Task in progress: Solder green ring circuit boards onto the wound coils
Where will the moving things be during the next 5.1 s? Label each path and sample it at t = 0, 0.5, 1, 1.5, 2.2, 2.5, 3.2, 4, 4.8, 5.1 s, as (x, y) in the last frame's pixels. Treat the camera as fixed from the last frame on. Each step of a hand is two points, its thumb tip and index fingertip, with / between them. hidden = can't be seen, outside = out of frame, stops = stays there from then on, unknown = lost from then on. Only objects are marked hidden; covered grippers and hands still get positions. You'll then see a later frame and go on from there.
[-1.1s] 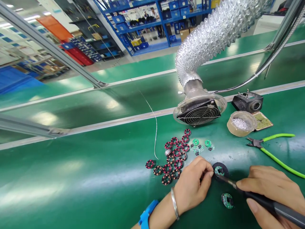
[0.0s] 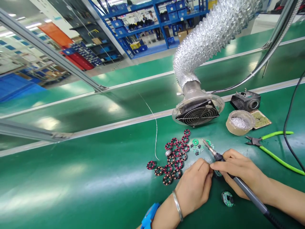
soldering iron: (239, 181) (242, 184) (240, 190) (260, 187) (261, 191) (270, 191) (262, 191) (263, 184) (280, 160) (276, 156)
left hand: (208, 175)/(212, 178) (213, 174)/(213, 181) (214, 173)/(211, 179) (211, 176)/(212, 179) stops
right hand: (225, 170)/(211, 168) (226, 172)/(213, 169) (227, 180)/(212, 176) (246, 188)/(231, 177) (250, 191)/(238, 189) (253, 189)/(243, 188) (248, 190)/(236, 190) (251, 186)/(240, 183) (263, 156)/(259, 147) (260, 151)/(255, 140)

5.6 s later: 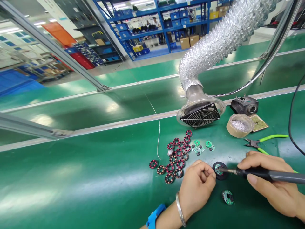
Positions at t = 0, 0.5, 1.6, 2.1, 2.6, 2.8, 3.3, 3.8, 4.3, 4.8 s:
soldering iron: (264, 174) (262, 173) (294, 143) (283, 151) (272, 159) (270, 167) (265, 178) (262, 179) (262, 179) (268, 164)
solder wire: (148, 99) (148, 99) (148, 99) (151, 105) (134, 113) (114, 105) (133, 101) (137, 101) (137, 102) (147, 96)
left hand: (212, 177)/(214, 181) (212, 175)/(214, 181) (208, 173)/(211, 179) (148, 159)/(159, 155) (152, 150)/(154, 156) (159, 152)/(162, 154) (199, 175)/(205, 177) (202, 176)/(208, 177) (202, 176)/(208, 177) (209, 180)/(213, 181)
right hand: (247, 174)/(241, 171) (246, 173)/(240, 174) (280, 139)/(276, 132) unknown

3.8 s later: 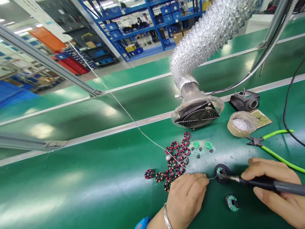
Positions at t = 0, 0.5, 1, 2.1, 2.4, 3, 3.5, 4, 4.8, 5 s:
soldering iron: (269, 184) (270, 184) (276, 167) (245, 185) (269, 174) (260, 177) (260, 176) (265, 175) (252, 172) (245, 174)
solder wire: (123, 107) (124, 108) (136, 99) stops
left hand: (204, 182)/(209, 183) (203, 182)/(210, 183) (211, 185)/(215, 186) (214, 176)/(215, 185) (213, 177)/(216, 184) (213, 178)/(216, 184) (213, 178)/(216, 185) (213, 178)/(216, 184) (227, 181)/(221, 171) (225, 181)/(225, 169)
right hand: (254, 183)/(244, 184) (254, 184)/(245, 183) (254, 164)/(248, 155) (231, 182)/(219, 166) (248, 176)/(237, 167) (243, 176)/(238, 176) (244, 175)/(239, 177) (248, 174)/(243, 174) (231, 167)/(225, 163) (229, 172)/(219, 164)

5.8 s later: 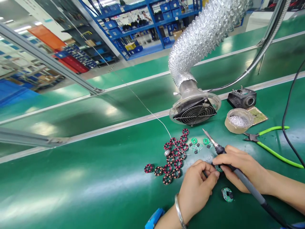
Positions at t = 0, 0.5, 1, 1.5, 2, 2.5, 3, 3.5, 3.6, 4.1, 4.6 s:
soldering iron: (239, 174) (237, 176) (251, 171) (260, 176) (260, 176) (266, 175) (241, 174) (244, 171) (245, 172) (269, 171) (272, 170)
left hand: (217, 171)/(214, 179) (214, 170)/(214, 179) (211, 171)/(213, 177) (212, 171)/(214, 178) (212, 171)/(214, 178) (212, 171)/(214, 178) (213, 171)/(214, 179) (216, 175)/(221, 168) (216, 176)/(222, 170) (214, 171)/(217, 167) (214, 168)/(218, 167)
right hand: (226, 166)/(214, 165) (227, 170)/(212, 166) (237, 171)/(224, 156) (250, 178)/(239, 177) (247, 177)/(238, 177) (254, 177)/(241, 170) (224, 170)/(217, 165) (228, 170)/(221, 164) (228, 171)/(221, 166) (247, 165)/(235, 152) (253, 170)/(245, 169)

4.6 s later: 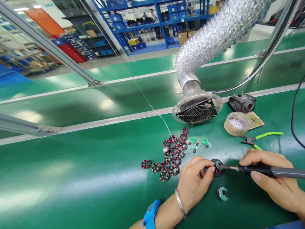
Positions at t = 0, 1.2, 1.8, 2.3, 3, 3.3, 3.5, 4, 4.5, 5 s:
soldering iron: (267, 170) (269, 171) (267, 170) (269, 171) (276, 160) (278, 149) (251, 170) (241, 180) (244, 174) (266, 207)
left hand: (211, 168)/(215, 167) (211, 168)/(216, 167) (211, 168)/(216, 167) (211, 168)/(216, 168) (211, 168)/(216, 168) (211, 169)/(216, 170) (210, 169)/(215, 171) (214, 172)/(215, 173) stops
right hand: (250, 170)/(243, 168) (253, 172)/(246, 169) (250, 171)/(244, 168) (251, 171)/(245, 169) (257, 155)/(251, 149) (258, 141)/(257, 131) (231, 166)/(227, 161) (225, 172)/(219, 174) (230, 166)/(221, 163) (251, 194)/(240, 194)

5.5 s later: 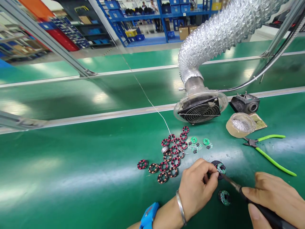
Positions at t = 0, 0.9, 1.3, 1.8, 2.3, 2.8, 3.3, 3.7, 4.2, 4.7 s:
soldering iron: (271, 215) (271, 214) (279, 216) (277, 215) (278, 216) (270, 166) (242, 180) (241, 179) (245, 171) (240, 175)
right hand: (252, 198)/(243, 198) (253, 197)/(242, 197) (261, 198)/(248, 198) (258, 200)/(247, 198) (259, 202)/(246, 199) (255, 156)/(248, 149) (229, 175)/(220, 174) (229, 175)/(220, 172) (232, 172)/(225, 165) (224, 173)/(219, 167)

